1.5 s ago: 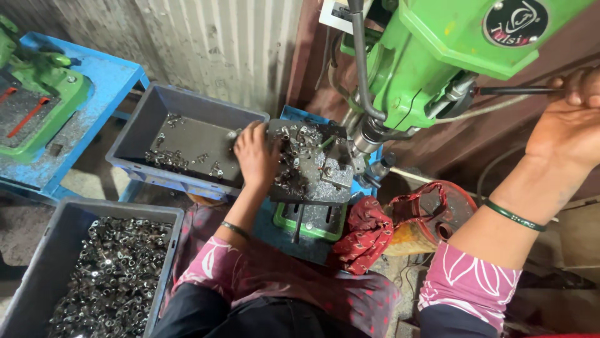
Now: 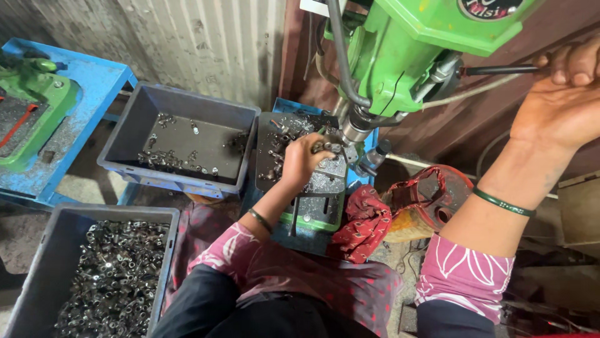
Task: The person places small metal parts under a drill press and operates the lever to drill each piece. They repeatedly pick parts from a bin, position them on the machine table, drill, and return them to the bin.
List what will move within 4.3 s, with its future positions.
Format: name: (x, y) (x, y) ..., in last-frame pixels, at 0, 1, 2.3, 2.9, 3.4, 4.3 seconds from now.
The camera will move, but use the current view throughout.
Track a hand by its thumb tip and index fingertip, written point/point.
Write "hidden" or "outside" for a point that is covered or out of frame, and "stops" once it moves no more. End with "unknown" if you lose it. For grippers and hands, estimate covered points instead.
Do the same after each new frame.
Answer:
black drill press feed lever: (525, 69) (496, 139) (497, 137) (522, 121) (528, 71) (526, 73)
left hand: (333, 156)/(324, 145) (333, 150)/(326, 144) (325, 154)/(329, 137) (325, 146)/(326, 139) (294, 154)/(291, 146) (333, 149)/(328, 140)
right hand: outside/(585, 92) (564, 192)/(517, 178) (577, 192)/(520, 177) outside/(545, 155) outside/(581, 97) outside/(581, 102)

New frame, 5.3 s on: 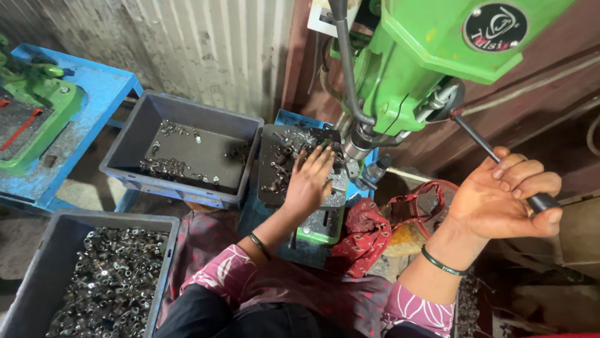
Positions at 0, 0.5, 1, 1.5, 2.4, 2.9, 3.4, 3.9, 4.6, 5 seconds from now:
black drill press feed lever: (497, 158) (530, 87) (528, 88) (523, 132) (527, 92) (531, 89) (527, 89) (524, 90) (522, 91) (511, 145)
left hand: (329, 181)/(331, 154) (334, 153)/(326, 159) (331, 165)/(327, 159) (334, 161)/(330, 157) (327, 158)/(325, 153) (307, 152)/(297, 143) (326, 165)/(323, 153) (330, 164)/(328, 156) (324, 163)/(328, 154) (327, 170)/(332, 150)
right hand: (565, 211)/(515, 199) outside/(594, 104) outside/(588, 108) outside/(552, 170) outside/(587, 123) outside/(591, 113) outside/(591, 108) outside/(582, 113) outside/(576, 120) (595, 182)/(538, 182)

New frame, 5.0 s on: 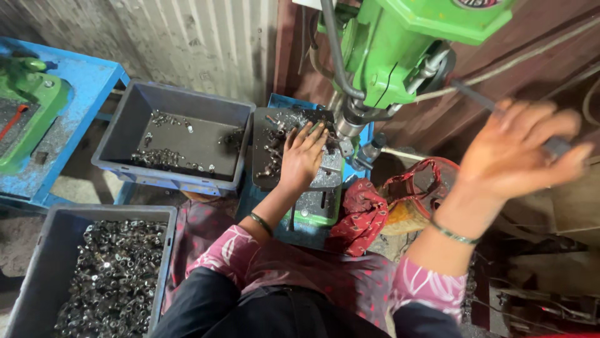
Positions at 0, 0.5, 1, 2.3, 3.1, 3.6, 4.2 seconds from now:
black drill press feed lever: (504, 115) (492, 128) (524, 49) (518, 91) (519, 67) (526, 56) (528, 57)
left hand: (322, 152)/(326, 132) (317, 153)/(326, 131) (325, 134)/(318, 137) (327, 144)/(327, 136) (326, 143)/(324, 135) (294, 157)/(296, 147) (332, 143)/(326, 132)
right hand: (587, 147)/(532, 150) (561, 175)/(511, 169) outside/(595, 55) (598, 120)/(550, 126) outside/(573, 97) outside/(583, 75) outside/(584, 82)

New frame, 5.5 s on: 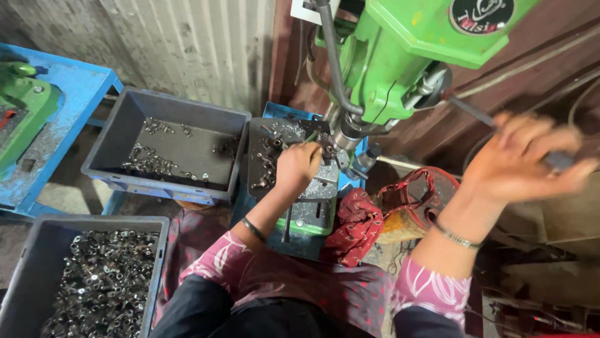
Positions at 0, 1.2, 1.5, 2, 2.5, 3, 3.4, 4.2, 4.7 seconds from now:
black drill press feed lever: (501, 128) (487, 144) (489, 143) (519, 77) (515, 79) (510, 79) (509, 80) (483, 141) (514, 112)
left hand: (321, 151)/(319, 149) (320, 166)/(323, 146) (317, 165)/(323, 146) (304, 151)/(303, 145) (307, 149)/(300, 140) (324, 161)/(323, 147) (326, 160)/(319, 148) (316, 158)/(308, 146) (320, 148)/(313, 153)
right hand: (591, 161)/(534, 155) (566, 192)/(511, 181) (560, 193)/(510, 180) outside/(581, 100) outside/(573, 101) outside/(562, 101) outside/(561, 102) (552, 196)/(502, 182) outside/(549, 132)

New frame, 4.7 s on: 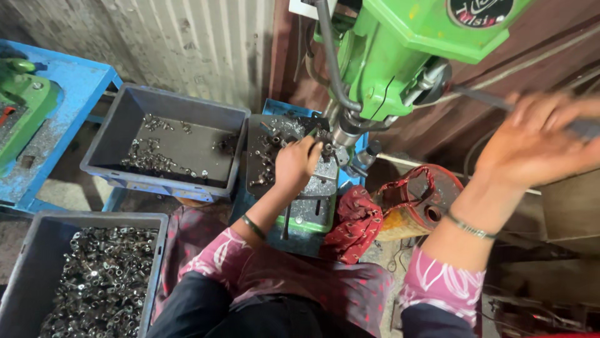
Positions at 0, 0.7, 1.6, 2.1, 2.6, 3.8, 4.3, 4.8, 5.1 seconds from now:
black drill press feed lever: (516, 109) (487, 144) (512, 70) (490, 150) (504, 133) (509, 77) (510, 81) (485, 141) (488, 144)
small metal ring part: hidden hidden hidden hidden hidden (274, 142) (327, 147) stops
left hand: (320, 145)/(312, 150) (322, 142)/(316, 147) (322, 158)/(319, 151) (316, 168)/(319, 141) (316, 154)/(315, 140) (280, 144)/(274, 133) (330, 153)/(322, 144) (326, 155)/(319, 147) (325, 154)/(321, 147)
right hand: outside/(550, 130) (547, 184)/(515, 186) outside/(583, 85) (559, 200)/(519, 190) (579, 177)/(538, 169) outside/(568, 105) outside/(568, 110) (552, 188)/(511, 182) (560, 192)/(517, 184)

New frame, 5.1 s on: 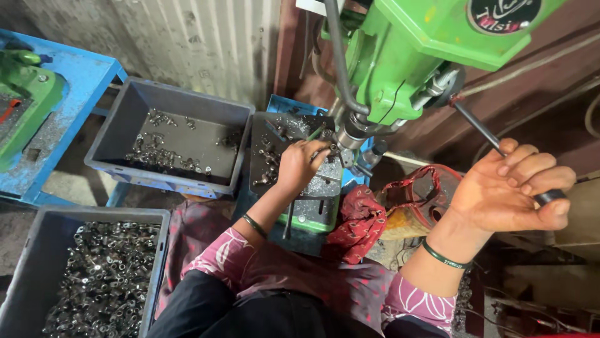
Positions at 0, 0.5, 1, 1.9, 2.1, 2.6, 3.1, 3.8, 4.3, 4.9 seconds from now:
black drill press feed lever: (499, 147) (533, 80) (498, 147) (532, 77) (532, 76) (499, 144) (513, 133) (501, 145) (533, 73) (532, 73)
left hand: (329, 153)/(325, 146) (326, 144)/(320, 147) (326, 144)/(320, 148) (323, 156)/(321, 145) (325, 157)/(325, 147) (323, 159)/(325, 138) (319, 152)/(326, 139) (317, 156)/(326, 138) (259, 129)/(250, 114) (279, 131)/(281, 128)
right hand: (573, 200)/(528, 190) outside (576, 200)/(526, 190) outside outside (573, 195)/(526, 187) (594, 184)/(543, 173) (572, 199)/(530, 189) outside/(599, 92) outside/(593, 95)

